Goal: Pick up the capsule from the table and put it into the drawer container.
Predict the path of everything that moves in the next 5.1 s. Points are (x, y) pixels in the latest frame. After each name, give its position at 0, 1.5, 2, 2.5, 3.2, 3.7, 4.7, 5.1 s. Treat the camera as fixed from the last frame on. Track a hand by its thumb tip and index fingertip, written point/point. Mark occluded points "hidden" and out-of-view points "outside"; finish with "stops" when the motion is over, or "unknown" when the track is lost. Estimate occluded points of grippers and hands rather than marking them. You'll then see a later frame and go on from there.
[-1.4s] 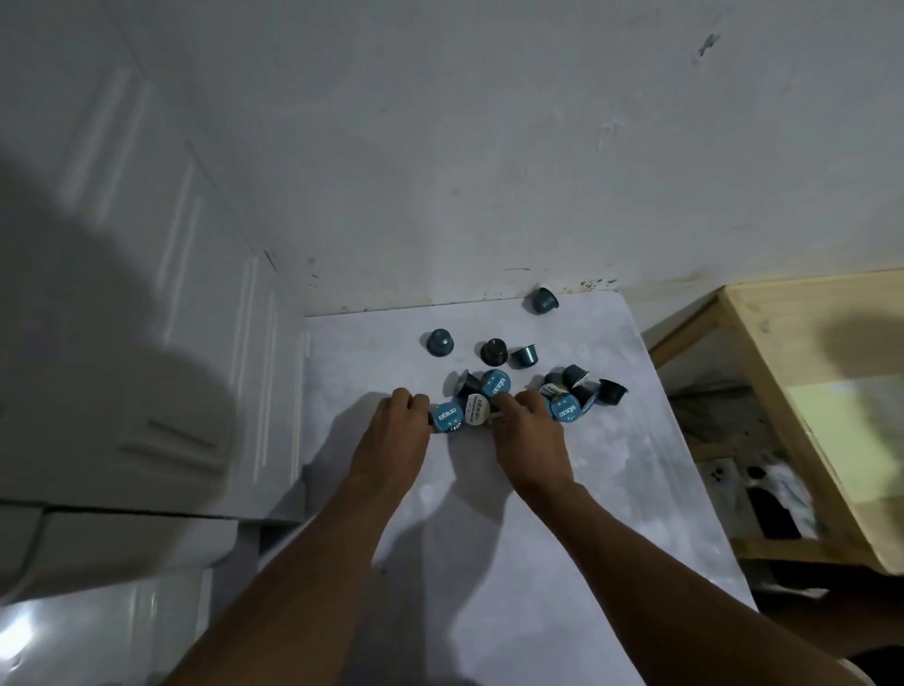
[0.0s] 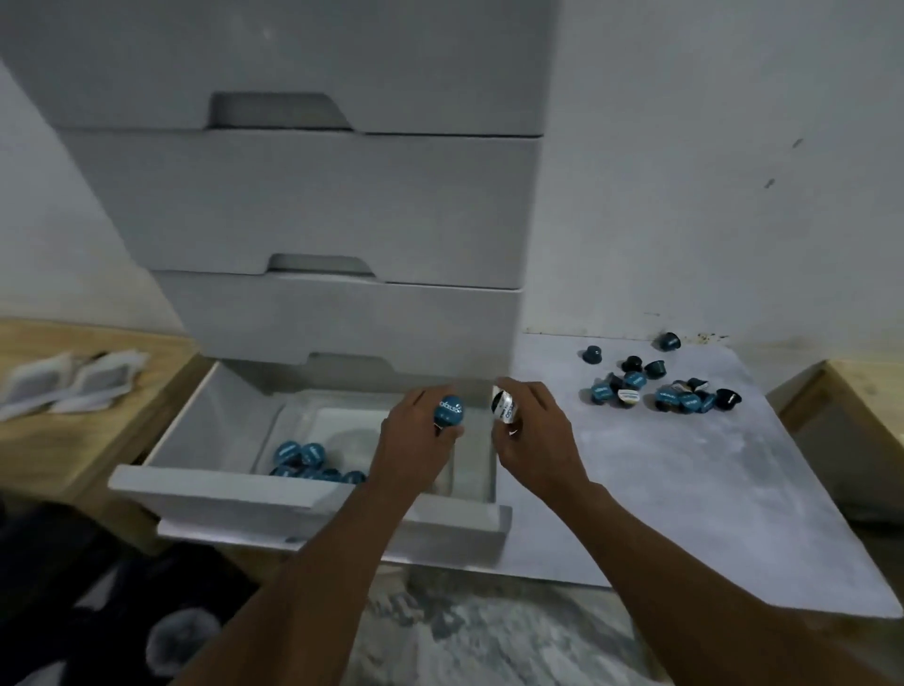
blue-lidded coffee capsule: (448, 412) (322, 425) (330, 432) (335, 440) (337, 452) stops
white-lidded coffee capsule: (504, 406) (364, 435) (370, 438) (366, 438) (360, 453) stops
left hand: (459, 426)/(452, 391) (316, 447)/(331, 420) (325, 456)/(341, 428) (329, 460)/(345, 430) (328, 452)/(336, 442) (327, 449)/(338, 439) (480, 417)/(479, 392) (636, 480)/(624, 444)
right hand: (499, 427)/(496, 390) (353, 448)/(356, 419) (360, 449)/(364, 423) (357, 442)/(361, 423) (354, 450)/(358, 441) (351, 451)/(358, 437) (556, 429)/(574, 405) (701, 488)/(721, 454)

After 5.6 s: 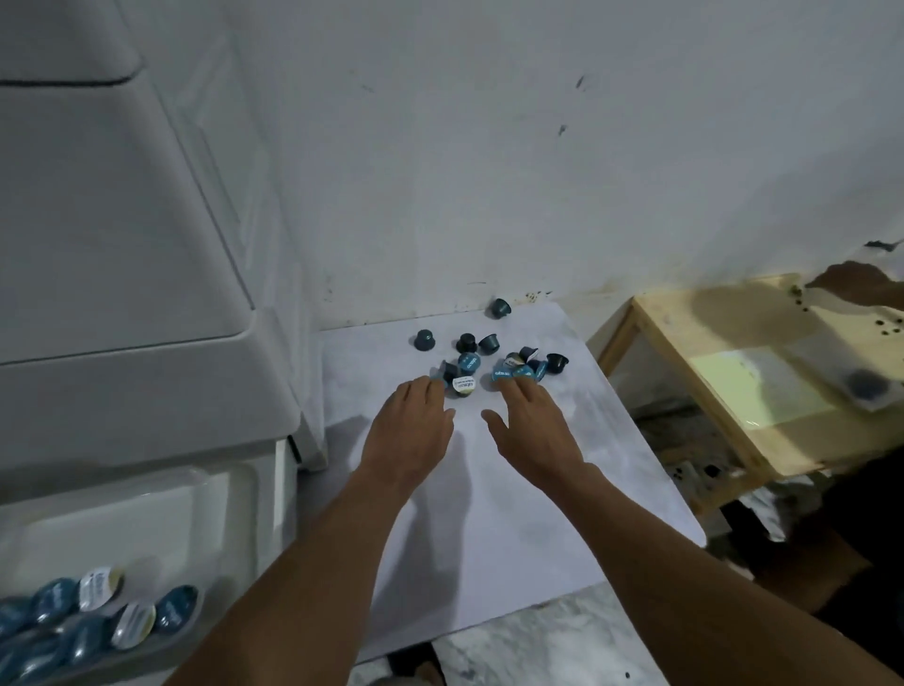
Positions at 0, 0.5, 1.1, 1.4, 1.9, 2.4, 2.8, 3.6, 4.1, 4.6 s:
blue-lidded coffee capsule: (438, 387) (438, 387) (441, 385) (436, 391) (438, 396) (415, 469) (237, 603) outside (70, 552) (127, 545)
white-lidded coffee capsule: (463, 385) (463, 385) (460, 382) (463, 383) (482, 389) (489, 452) (318, 554) (46, 630) (142, 529) (170, 541)
left hand: (448, 432)/(435, 403) (429, 393)/(432, 388) (437, 396)/(435, 390) (436, 391)/(433, 383) (437, 395)/(439, 375) (433, 489)/(413, 444) (250, 633)/(233, 579) outside (62, 571)/(79, 519) (110, 568)/(132, 527)
right hand: (485, 409)/(496, 377) (464, 387)/(459, 368) (460, 386)/(459, 370) (467, 386)/(463, 367) (475, 399)/(472, 367) (476, 473)/(482, 425) (299, 590)/(298, 528) (24, 671)/(27, 601) (120, 558)/(133, 501) (152, 556)/(161, 519)

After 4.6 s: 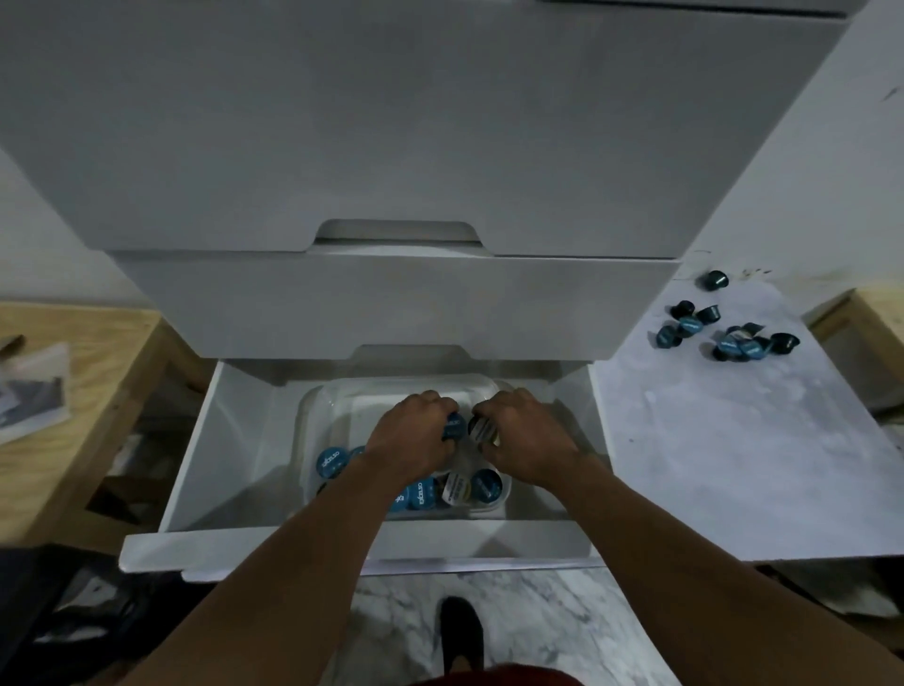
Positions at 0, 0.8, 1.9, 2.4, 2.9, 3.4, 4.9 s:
blue-lidded coffee capsule: (453, 426) (455, 439) (454, 448) stops
white-lidded coffee capsule: (483, 430) (481, 441) (481, 450) stops
left hand: (451, 440)/(454, 412) (459, 453)/(453, 433) (451, 453)/(456, 435) (443, 421)/(441, 392) (618, 451)/(609, 412) (811, 427)/(802, 378) (672, 332)/(666, 324)
right hand: (481, 438)/(475, 411) (482, 446)/(482, 429) (486, 447)/(481, 435) (497, 428)/(495, 403) (689, 468)/(707, 431) (846, 434)/(858, 399) (691, 332)/(684, 327)

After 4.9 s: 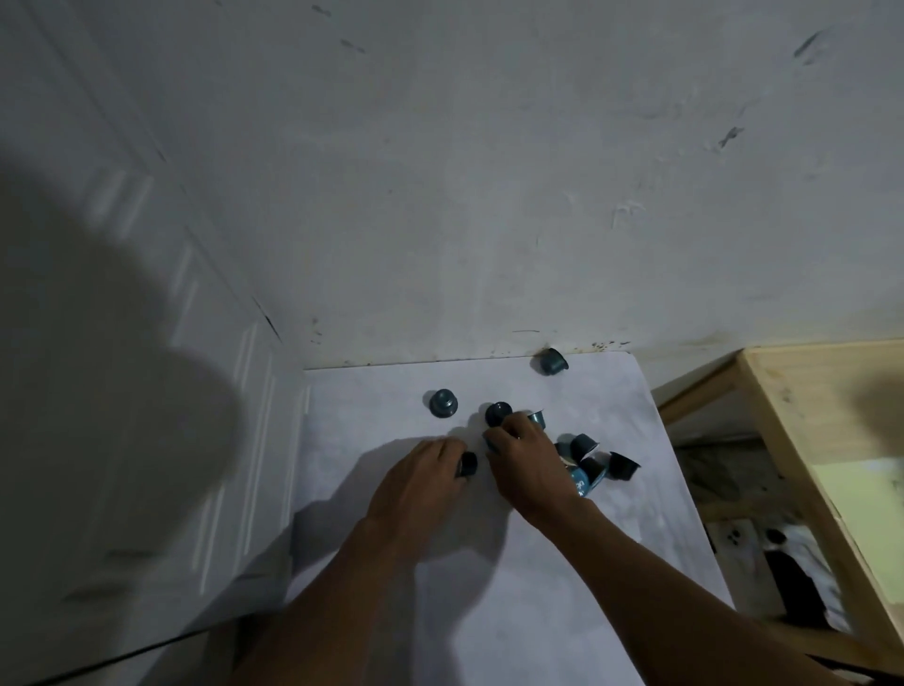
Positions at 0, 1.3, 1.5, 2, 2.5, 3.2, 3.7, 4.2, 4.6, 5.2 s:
dark blue coffee capsule: (466, 463) outside outside outside outside outside outside outside outside outside
blue-lidded coffee capsule: (493, 440) outside outside outside outside outside outside outside outside outside
left hand: (463, 469)/(463, 449) outside outside outside outside outside outside outside outside outside
right hand: (500, 456)/(494, 446) outside/(415, 664) outside outside outside outside outside outside outside outside

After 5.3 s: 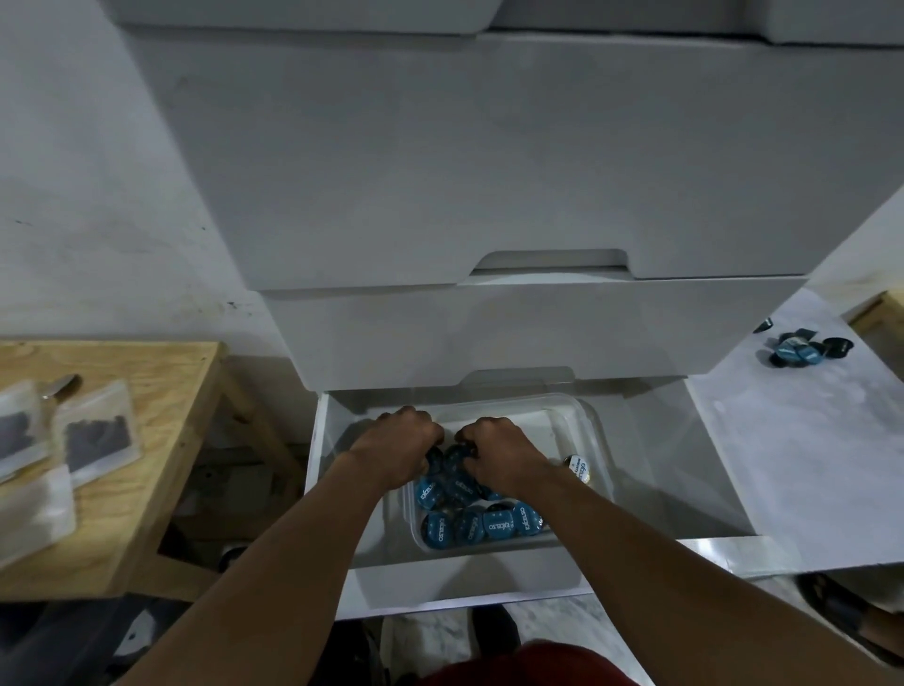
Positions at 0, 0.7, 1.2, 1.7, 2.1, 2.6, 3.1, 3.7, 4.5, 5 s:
blue-lidded coffee capsule: (785, 354) (785, 354) (785, 354) (785, 354) (785, 354) (785, 354) (786, 354) (812, 340) (857, 404) (677, 468)
blue-lidded coffee capsule: (808, 354) (808, 354) (808, 354) (808, 354) (808, 354) (808, 354) (803, 354) (851, 343) outside (755, 462)
left hand: (426, 458)/(440, 434) (410, 459)/(428, 440) (691, 459)/(671, 428) outside (903, 387)/(882, 354) (801, 376)/(799, 361) (783, 368)/(780, 350) (819, 349)/(811, 317) (862, 419)/(859, 374) (683, 487)/(672, 439)
right hand: (469, 457)/(462, 443) (500, 454)/(503, 427) (749, 449)/(749, 412) outside outside (831, 363)/(816, 348) (808, 354)/(799, 350) (854, 351)/(846, 325) (903, 432)/(891, 392) (756, 480)/(738, 445)

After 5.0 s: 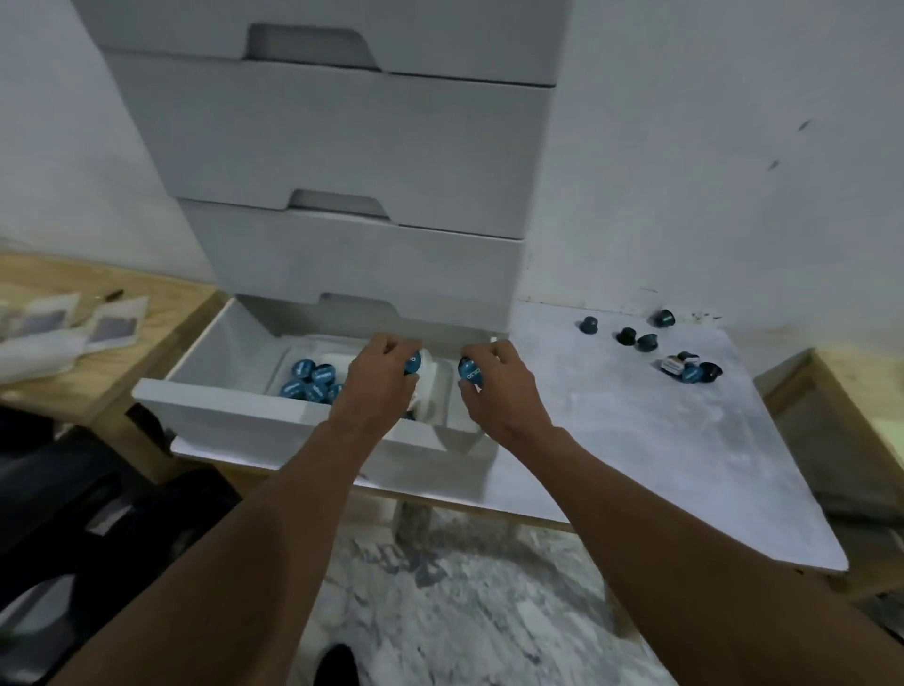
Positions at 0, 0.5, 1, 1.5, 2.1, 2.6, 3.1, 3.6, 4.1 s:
blue-lidded coffee capsule: (411, 362) (318, 356) (344, 356) (352, 363) (352, 367) (346, 373) (346, 373) (345, 375) hidden
blue-lidded coffee capsule: (469, 369) (366, 361) (374, 363) (375, 367) (375, 366) (367, 371) (366, 371) (364, 375) hidden
left hand: (409, 374)/(415, 343) (317, 366)/(328, 338) (342, 365)/(355, 339) (347, 373)/(360, 351) (348, 374)/(363, 355) (343, 376)/(358, 360) (343, 376)/(358, 360) (340, 367)/(358, 351) (354, 332)/(359, 317)
right hand: (464, 381)/(463, 357) (363, 372)/(365, 343) (370, 374)/(375, 350) (373, 374)/(377, 366) (376, 366)/(380, 353) (370, 370)/(369, 363) (363, 376)/(365, 369) (364, 373)/(372, 356) (402, 349)/(417, 336)

